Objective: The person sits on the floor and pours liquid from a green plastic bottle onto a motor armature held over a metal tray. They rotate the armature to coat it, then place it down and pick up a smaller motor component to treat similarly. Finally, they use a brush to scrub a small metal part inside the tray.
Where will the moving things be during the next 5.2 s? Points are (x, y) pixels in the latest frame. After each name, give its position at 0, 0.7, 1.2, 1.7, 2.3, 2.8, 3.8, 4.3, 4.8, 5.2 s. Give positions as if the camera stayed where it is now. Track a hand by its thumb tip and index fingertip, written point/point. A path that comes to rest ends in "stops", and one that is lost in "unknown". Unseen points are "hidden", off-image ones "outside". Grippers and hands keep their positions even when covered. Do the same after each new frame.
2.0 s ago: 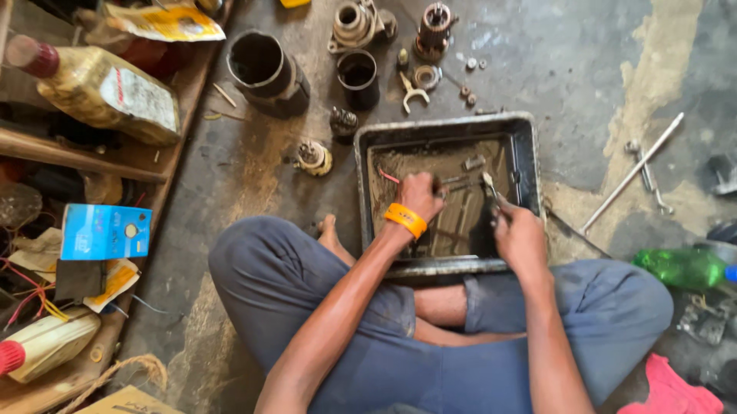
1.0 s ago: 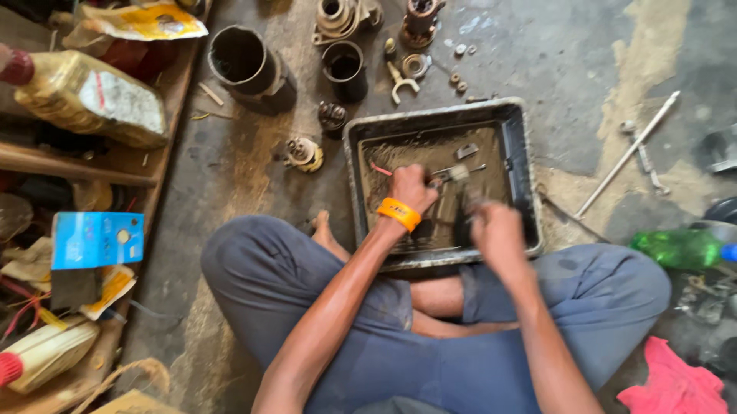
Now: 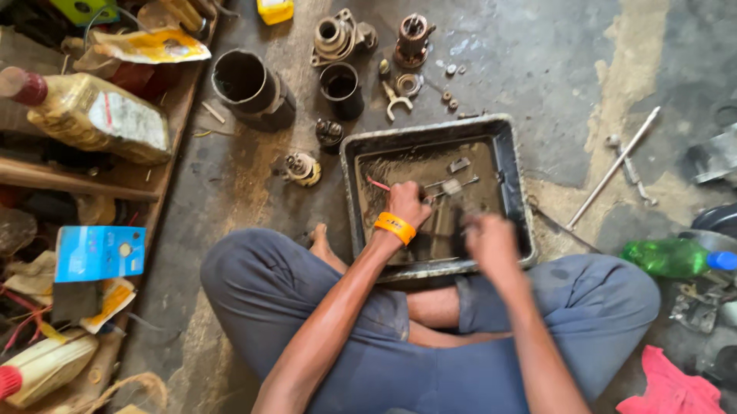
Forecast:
small cleaning brush: (461, 202) (465, 227) (443, 229) (452, 205) (466, 197) (486, 199) (472, 200) (468, 203) (462, 223) (476, 189)
left hand: (426, 198)/(420, 195) (417, 196)/(416, 189) (424, 195)/(426, 189) (420, 197)/(428, 193) (421, 194)/(422, 192) (424, 194)/(420, 186) (416, 191)/(412, 190) stops
right hand: (475, 225)/(470, 217) (478, 243)/(477, 230) (453, 239)/(447, 223) (465, 229)/(457, 221) (476, 219)/(468, 215) (490, 222)/(485, 217) (485, 217)/(477, 213) (480, 231)/(478, 232) (476, 241)/(471, 228) (486, 216)/(482, 207)

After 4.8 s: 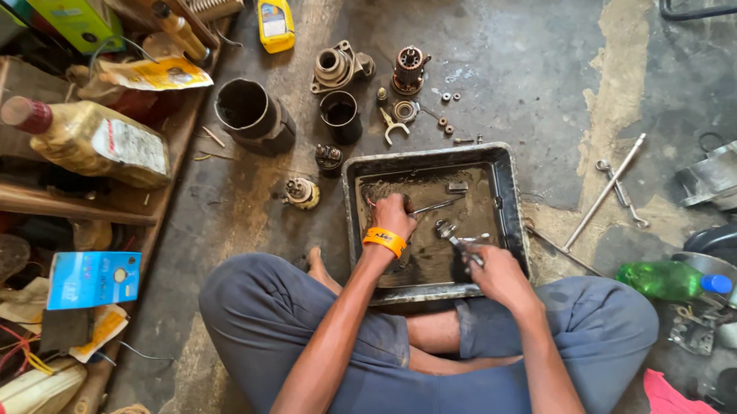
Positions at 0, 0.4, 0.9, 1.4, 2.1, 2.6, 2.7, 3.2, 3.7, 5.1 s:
small cleaning brush: (458, 243) (471, 209) (474, 206) (474, 209) (436, 231) (465, 214) (473, 209) (447, 225) (452, 247) (457, 211)
right hand: (472, 260)/(467, 248) (481, 235)/(477, 227) (479, 231)/(474, 226) (483, 232)/(480, 222) (454, 249)/(448, 237) (475, 238)/(469, 232) (481, 234)/(476, 229) (461, 238)/(458, 223) (468, 261)/(463, 246) (472, 233)/(465, 226)

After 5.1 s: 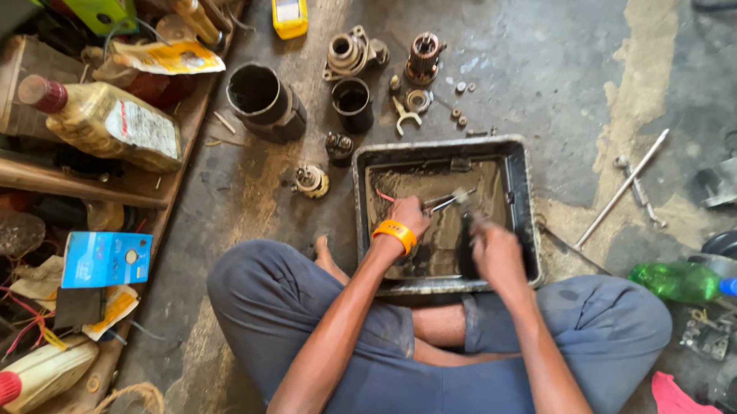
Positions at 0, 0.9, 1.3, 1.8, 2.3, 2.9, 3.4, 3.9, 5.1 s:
small cleaning brush: (470, 209) (489, 208) (480, 214) (482, 210) (488, 212) (474, 217) (468, 221) (482, 218) (464, 238)
bunch of long thin bolts: (444, 201) (449, 201) (444, 200) (449, 200) (449, 202) (447, 206) (446, 207) (426, 180) (423, 171)
left hand: (422, 216)/(417, 213) (424, 212)/(419, 206) (420, 210)/(418, 203) (422, 210)/(422, 204) (422, 211)/(422, 208) (434, 214)/(422, 211) (435, 216)/(421, 215) (397, 190)/(394, 176) (401, 215)/(406, 214)
right hand: (484, 233)/(478, 225) (492, 233)/(487, 227) (497, 245)/(496, 233) (489, 235)/(486, 229) (491, 237)/(489, 233) (486, 236)/(482, 232) (483, 240)/(479, 233) (491, 237)/(492, 225) (476, 252)/(476, 240)

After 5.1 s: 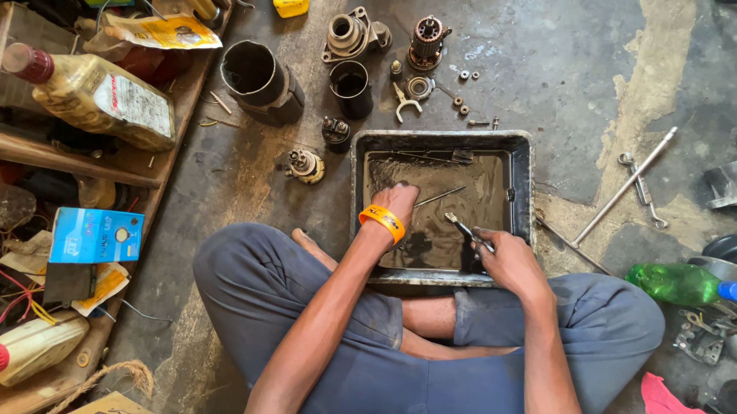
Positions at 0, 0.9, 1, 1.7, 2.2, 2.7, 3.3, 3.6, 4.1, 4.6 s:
small cleaning brush: (465, 229) (468, 230) (468, 227) (470, 203) (475, 203) (472, 194) (452, 208) (476, 200) (473, 216) (452, 203)
single long thin bolt: (439, 197) (462, 206) (460, 201) (446, 184) (452, 185) (458, 182) (465, 182) (455, 188) (452, 189) (459, 189)
left hand: (401, 202)/(406, 202) (436, 197)/(438, 198) (435, 193)/(437, 193) (431, 192)/(428, 189) (433, 193)/(429, 190) (427, 192)/(424, 189) (433, 194)/(432, 190) (430, 194)/(428, 193) (422, 189)/(418, 186) (423, 194)/(427, 185)
right hand: (477, 244)/(477, 231) (482, 244)/(483, 234) (485, 246)/(480, 235) (482, 229)/(474, 219) (487, 228)/(482, 213) (485, 221)/(479, 200) (469, 225)/(463, 206) (487, 220)/(480, 213) (485, 235)/(481, 218) (468, 237)/(460, 228)

